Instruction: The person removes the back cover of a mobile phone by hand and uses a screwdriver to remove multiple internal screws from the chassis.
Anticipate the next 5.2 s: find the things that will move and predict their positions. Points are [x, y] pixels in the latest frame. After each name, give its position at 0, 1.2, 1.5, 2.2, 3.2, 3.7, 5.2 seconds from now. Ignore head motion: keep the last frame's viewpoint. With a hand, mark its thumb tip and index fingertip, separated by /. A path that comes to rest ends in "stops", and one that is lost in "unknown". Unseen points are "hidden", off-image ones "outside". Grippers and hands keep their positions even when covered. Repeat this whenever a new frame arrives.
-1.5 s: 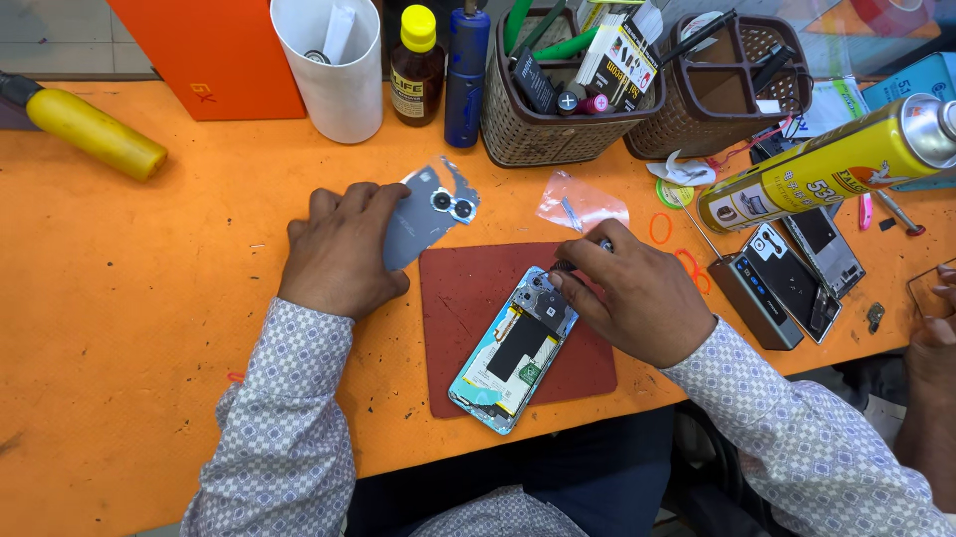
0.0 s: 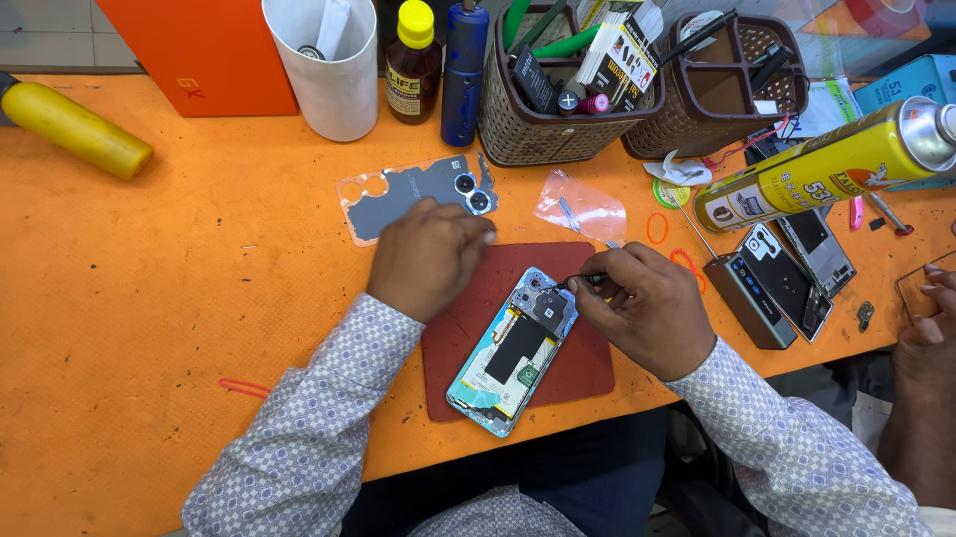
black precision screwdriver: [590, 280] [576, 276] [577, 277] [569, 278] [564, 254] [552, 256] [575, 269]
left hand: [486, 239]/[484, 235] [518, 298]/[527, 278] [523, 302]/[528, 280] [457, 227]/[462, 198] [511, 286]/[505, 274] [510, 285]/[506, 277] [517, 290]/[516, 273]
right hand: [574, 289]/[589, 278] [574, 299]/[563, 270] [571, 292]/[578, 276] [563, 295]/[562, 275] [530, 281]/[535, 260] [546, 268]/[571, 255] [562, 281]/[573, 268]

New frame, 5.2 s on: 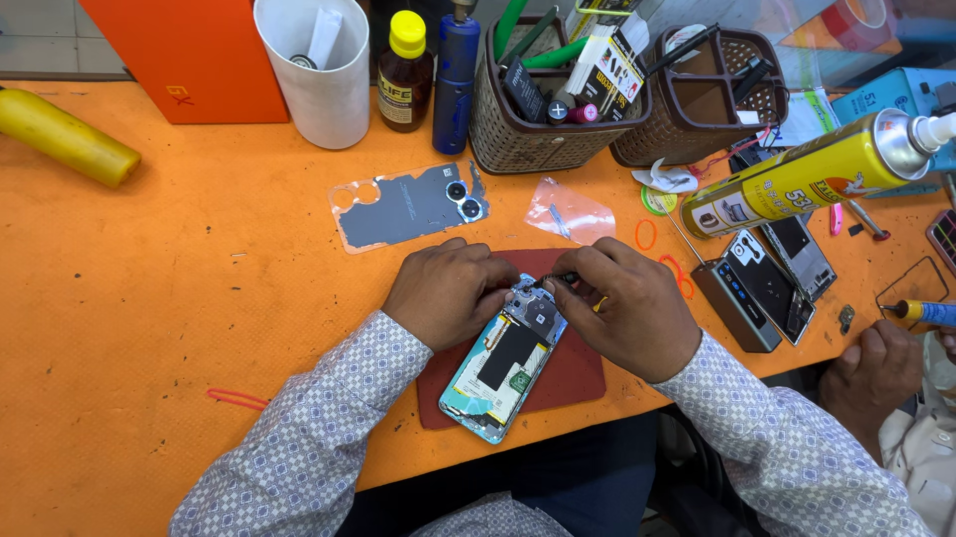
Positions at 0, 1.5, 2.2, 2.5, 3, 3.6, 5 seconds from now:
black precision screwdriver: [566, 279] [591, 331] [586, 330] [592, 326] [590, 327] [614, 329] [614, 330]
left hand: [509, 299]/[507, 283] [539, 387]/[519, 273] [537, 389]/[518, 273] [538, 389]/[517, 274] [541, 389]/[517, 273] stops
right hand: [553, 291]/[564, 278] [588, 358]/[586, 323] [583, 353]/[581, 323] [589, 347]/[588, 321] [597, 347]/[589, 320] [590, 322]/[597, 311] [585, 323]/[591, 317]

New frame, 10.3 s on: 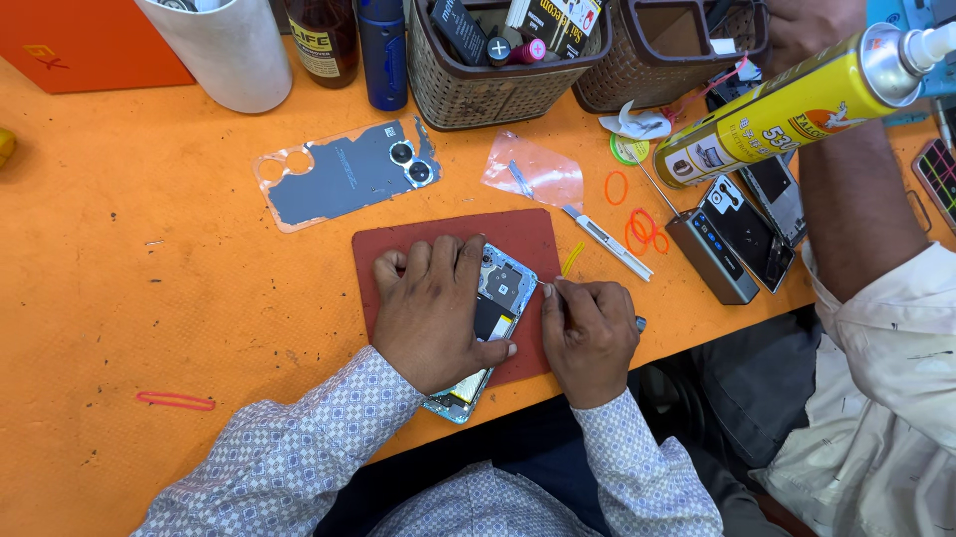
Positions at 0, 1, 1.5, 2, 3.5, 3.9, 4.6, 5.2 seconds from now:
black precision screwdriver: [580, 301] [573, 291] [574, 289] [572, 287] [604, 316] [614, 347] [623, 327] [611, 280]
left hand: [505, 355]/[474, 239] [503, 355]/[474, 239] [505, 356]/[475, 238] [503, 356]/[474, 239] [500, 291]/[502, 270] [532, 272]/[529, 272] [535, 277]/[533, 260] [539, 267]/[540, 241]
right hand: [550, 290]/[559, 282] [545, 281]/[553, 272] [546, 281]/[551, 271] [544, 280]/[548, 273] [601, 320]/[598, 304] [610, 353]/[611, 333] [603, 329]/[637, 298] [582, 277]/[624, 263]

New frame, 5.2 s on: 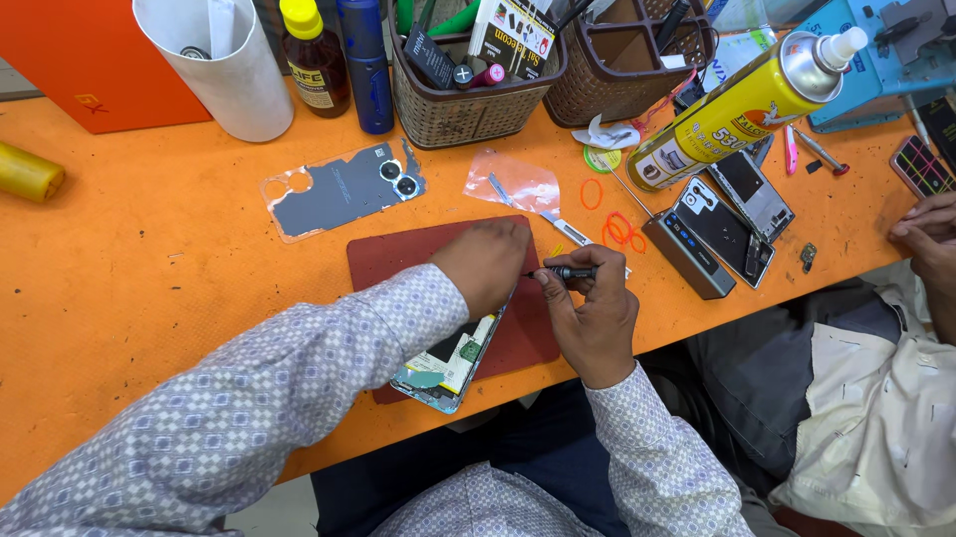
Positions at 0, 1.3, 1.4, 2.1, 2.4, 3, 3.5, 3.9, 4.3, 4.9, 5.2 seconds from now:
black precision screwdriver: [568, 273] [529, 264] [522, 268] [502, 263] [510, 250] [556, 269] [523, 252] [508, 255] [496, 248] [489, 247] [479, 243]
left hand: [512, 271]/[511, 248] [409, 247]/[398, 241] [411, 253]/[402, 248] [454, 290]/[450, 264] [423, 260]/[412, 258] [431, 267]/[412, 265] [454, 328]/[431, 266] [454, 332]/[430, 271] stops
right hand: [542, 272]/[577, 256] [532, 282]/[524, 257] [530, 281]/[521, 256] [504, 278]/[509, 260] [506, 256]/[515, 241] [527, 270]/[531, 259] [502, 264]/[536, 225] [488, 268]/[502, 240] [485, 262]/[516, 252] [491, 258]/[508, 239] [472, 268]/[474, 250]

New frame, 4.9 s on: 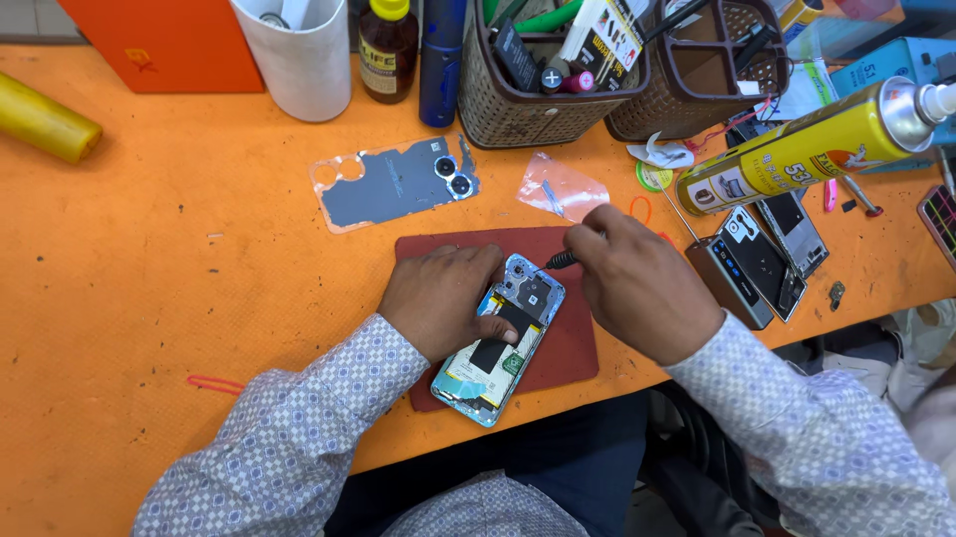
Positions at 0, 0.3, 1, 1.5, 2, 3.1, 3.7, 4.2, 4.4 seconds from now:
black precision screwdriver: [566, 258] [564, 255] [572, 248] [577, 256] [581, 258] [578, 279] [574, 278] [571, 267] [572, 268]
left hand: [512, 340]/[489, 279] [512, 337]/[489, 276] [504, 282]/[490, 264] [505, 283]/[491, 268] [504, 285]/[489, 269] [500, 285]/[485, 272] stops
right hand: [569, 271]/[588, 252] [553, 281]/[558, 262] [560, 269]/[585, 256] [562, 274]/[595, 257] [557, 282]/[568, 264] [570, 290]/[576, 274] [571, 303]/[564, 282] [558, 297]/[557, 274] [559, 292]/[563, 271]

